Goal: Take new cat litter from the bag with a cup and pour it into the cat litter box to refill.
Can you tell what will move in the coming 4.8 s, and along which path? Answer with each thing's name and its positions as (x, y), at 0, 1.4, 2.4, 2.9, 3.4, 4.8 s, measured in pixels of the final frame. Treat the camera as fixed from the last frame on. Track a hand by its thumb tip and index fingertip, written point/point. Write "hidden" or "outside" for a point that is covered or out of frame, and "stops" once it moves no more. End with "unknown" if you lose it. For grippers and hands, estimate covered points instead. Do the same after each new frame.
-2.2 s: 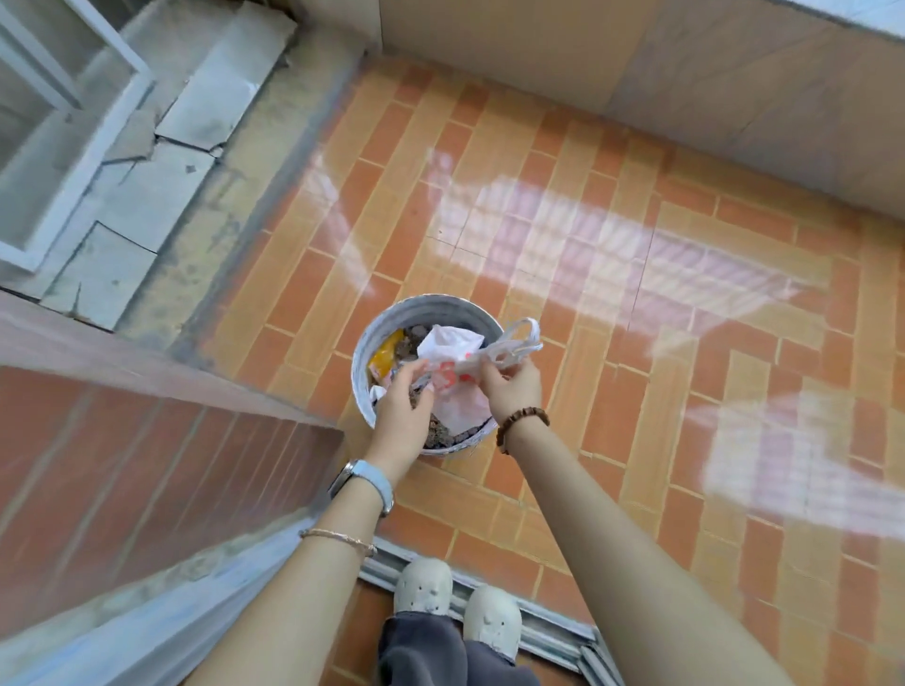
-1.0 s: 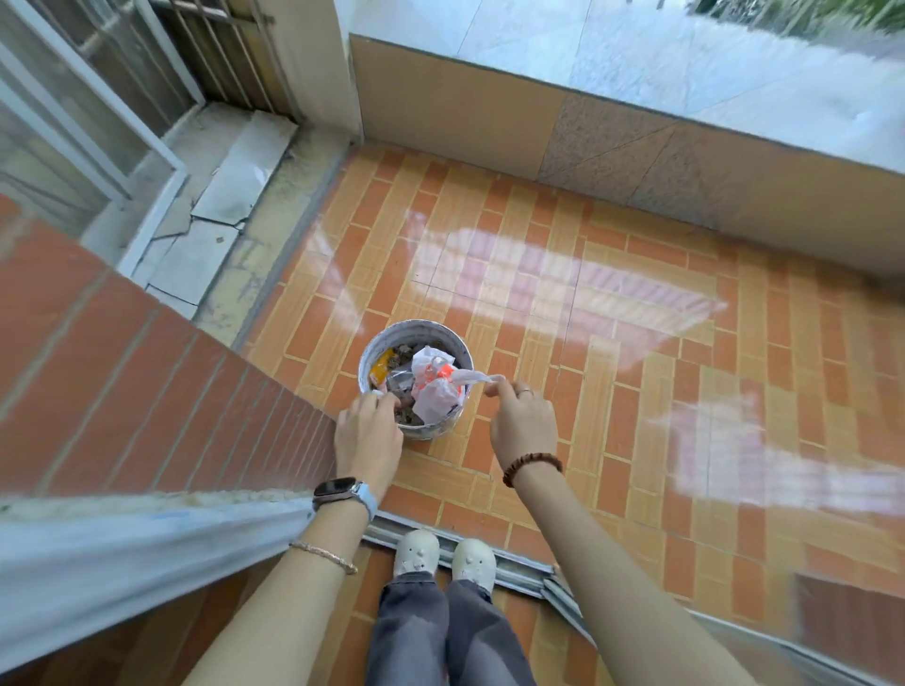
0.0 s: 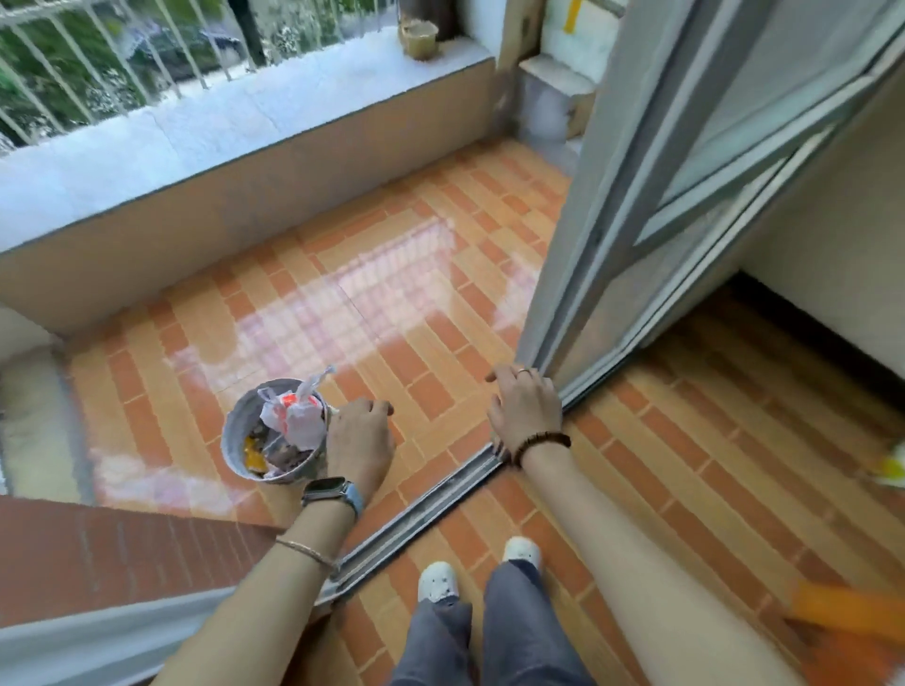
left hand: (376, 437)/(384, 420) outside outside outside outside outside
right hand: (494, 395)/(490, 376) outside outside outside outside outside

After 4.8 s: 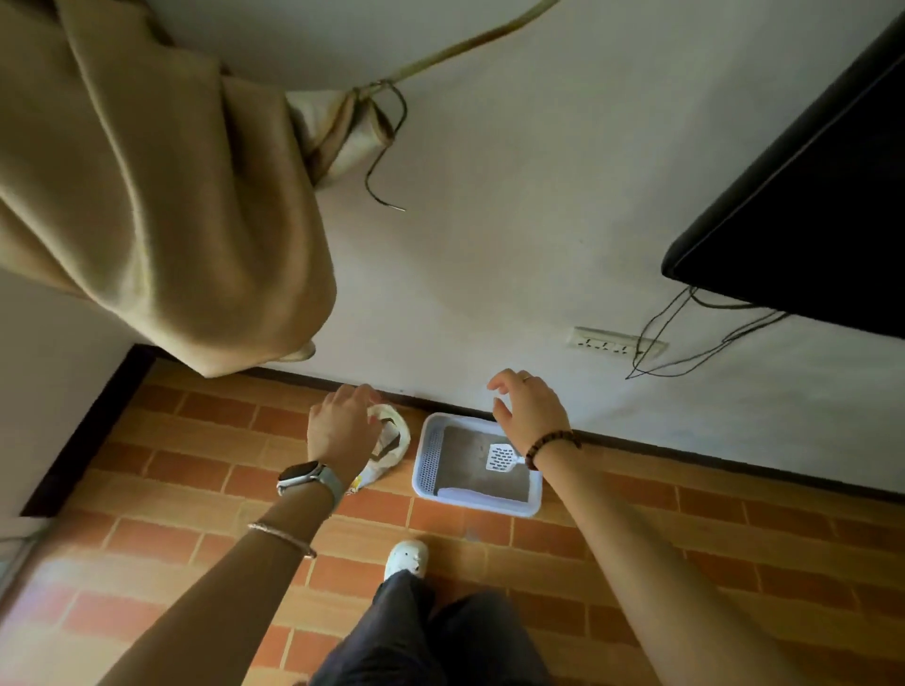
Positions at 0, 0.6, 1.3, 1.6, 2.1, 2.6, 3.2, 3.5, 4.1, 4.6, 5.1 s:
paper cup: (386, 436) (386, 436) (386, 436) (386, 436) (386, 436) (370, 442) (373, 444) (371, 432) (366, 443) (362, 436) (386, 429)
left hand: (368, 417)/(374, 401) (385, 478)/(378, 460) (380, 495)/(373, 483) (366, 481)/(362, 471) (359, 467)/(356, 461) (363, 459)/(356, 458) (362, 467)/(360, 461) (364, 477)/(363, 465) (359, 486)/(362, 467) (360, 480)/(362, 466) (375, 466)/(374, 464)
right hand: (496, 396)/(493, 383) (483, 389)/(472, 384) (432, 423)/(424, 420) (410, 428)/(404, 425) (380, 436)/(377, 431) (369, 448)/(369, 439) (371, 453)/(374, 435) (379, 448)/(372, 427) (370, 455)/(367, 426) (366, 439)/(372, 427) (395, 433)/(398, 431)

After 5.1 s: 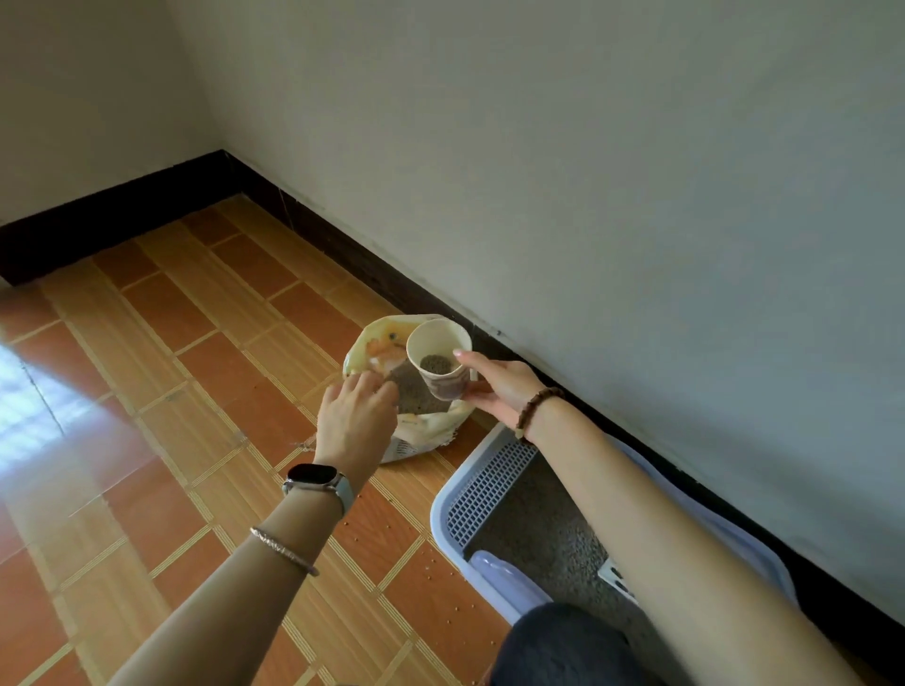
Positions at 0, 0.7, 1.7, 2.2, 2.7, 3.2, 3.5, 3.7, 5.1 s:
paper cup: (441, 358) (589, 495) (605, 481) (542, 414) (413, 341) (411, 364) (414, 370) (414, 383) (408, 395)
left hand: (380, 420)/(382, 414) (453, 445)/(450, 422) (456, 453)/(455, 418) (431, 440)/(424, 426) (378, 445)/(396, 423) (373, 441)/(385, 424) (377, 429)/(388, 436) (381, 436)/(394, 443) (378, 452)/(393, 437)
right hand: (453, 362)/(460, 369) (590, 502)/(616, 484) (611, 522)/(609, 467) (549, 427)/(576, 412) (407, 359)/(447, 313) (409, 393)/(422, 341) (426, 377)/(420, 349) (426, 407)/(425, 366) (407, 389)/(429, 363)

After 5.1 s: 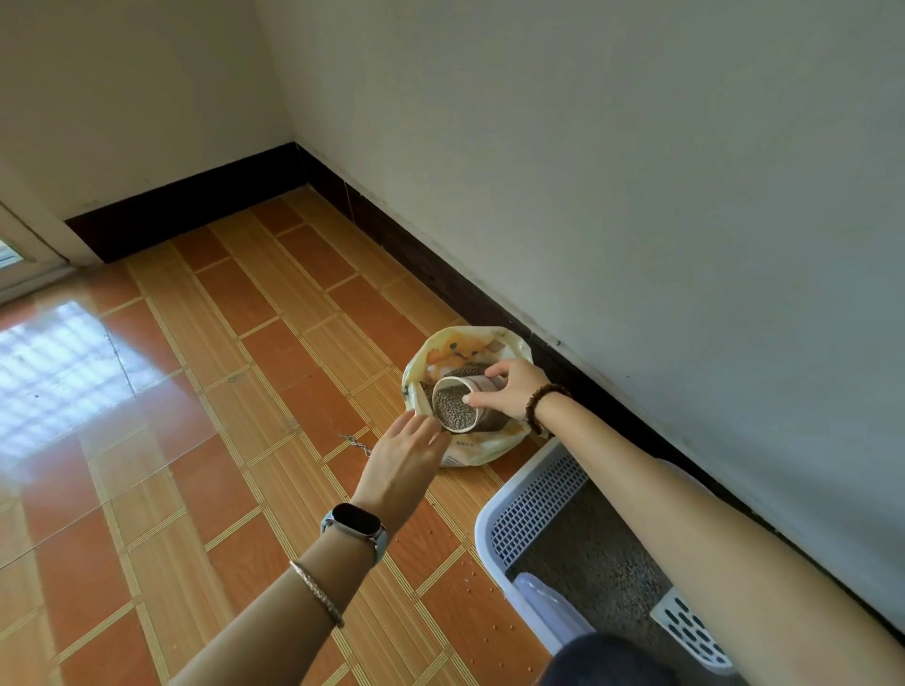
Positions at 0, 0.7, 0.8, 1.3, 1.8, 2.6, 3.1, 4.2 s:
paper cup: (464, 403) (495, 385) (502, 385) (602, 441) (654, 542) (655, 531) (659, 510) (496, 380)
left hand: (428, 458)/(445, 445) (425, 477)/(437, 453) (429, 479)/(441, 456) (501, 483)/(507, 466) (504, 479)/(510, 449) (492, 480)/(503, 450) (492, 480)/(503, 448) (442, 475)/(445, 446)
right hand: (462, 397)/(485, 370) (504, 377)/(518, 386) (515, 379)/(526, 386) (622, 444)/(616, 452) (662, 549)/(678, 555) (648, 575)/(668, 516) (665, 557)/(664, 507) (494, 393)/(525, 363)

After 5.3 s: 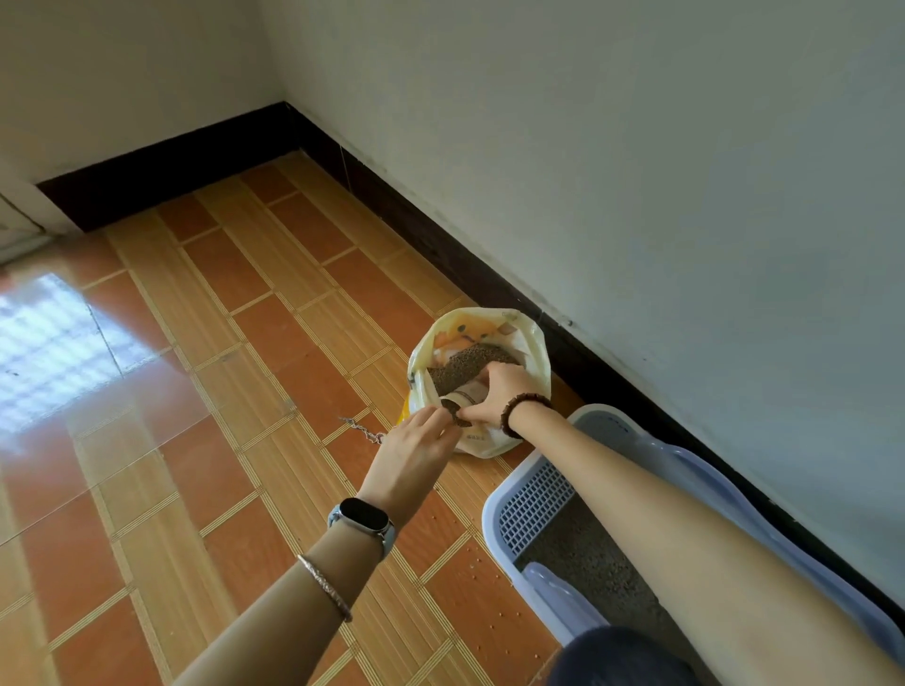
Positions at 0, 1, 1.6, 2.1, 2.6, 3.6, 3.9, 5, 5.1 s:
paper cup: (465, 397) (511, 371) (660, 495) (677, 526) (677, 501) (501, 350) (459, 370) (472, 389) (472, 388)
left hand: (432, 455)/(450, 441) (426, 468)/(452, 442) (499, 457)/(510, 422) (503, 471)/(507, 426) (499, 468)/(506, 428) (431, 460)/(450, 429) stops
right hand: (453, 407)/(482, 375) (533, 364)/(545, 377) (679, 498)/(683, 499) (660, 560)/(696, 505) (673, 555)/(682, 499) (524, 348)/(532, 360) (462, 368)/(495, 364) (475, 399)/(483, 377) (477, 400)/(481, 377)

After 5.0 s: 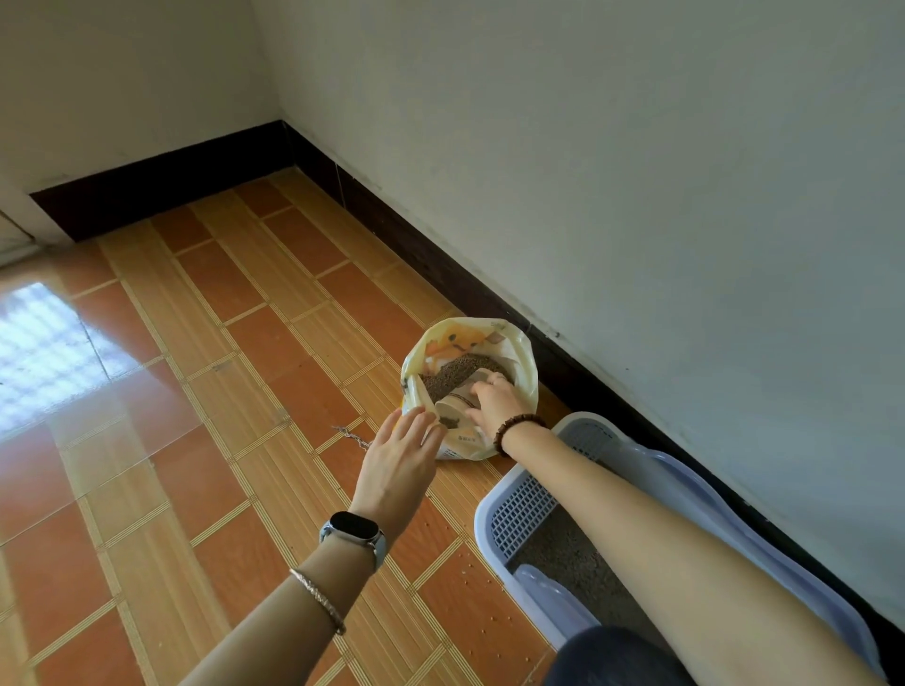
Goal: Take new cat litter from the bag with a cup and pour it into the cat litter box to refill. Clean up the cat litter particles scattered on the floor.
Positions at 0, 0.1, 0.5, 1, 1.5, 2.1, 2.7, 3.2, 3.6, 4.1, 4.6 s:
left hand: (423, 455)/(438, 433) (423, 459)/(439, 435) (448, 466)/(450, 436) (419, 424)/(436, 421) (438, 428)/(437, 408) (452, 460)/(447, 425) (400, 580)/(402, 559) (390, 661)/(394, 638) (391, 674)/(409, 652) (386, 680)/(399, 655) (396, 678)/(411, 650)
right hand: (467, 407)/(474, 386) (469, 408)/(473, 386) (536, 398)/(545, 374) (519, 392)/(531, 383) (522, 391)/(531, 382) (559, 480)/(555, 455) (518, 546)/(511, 517) (468, 624)/(462, 590) (487, 649)/(483, 618) (479, 633)/(481, 632) (475, 630)/(481, 631)

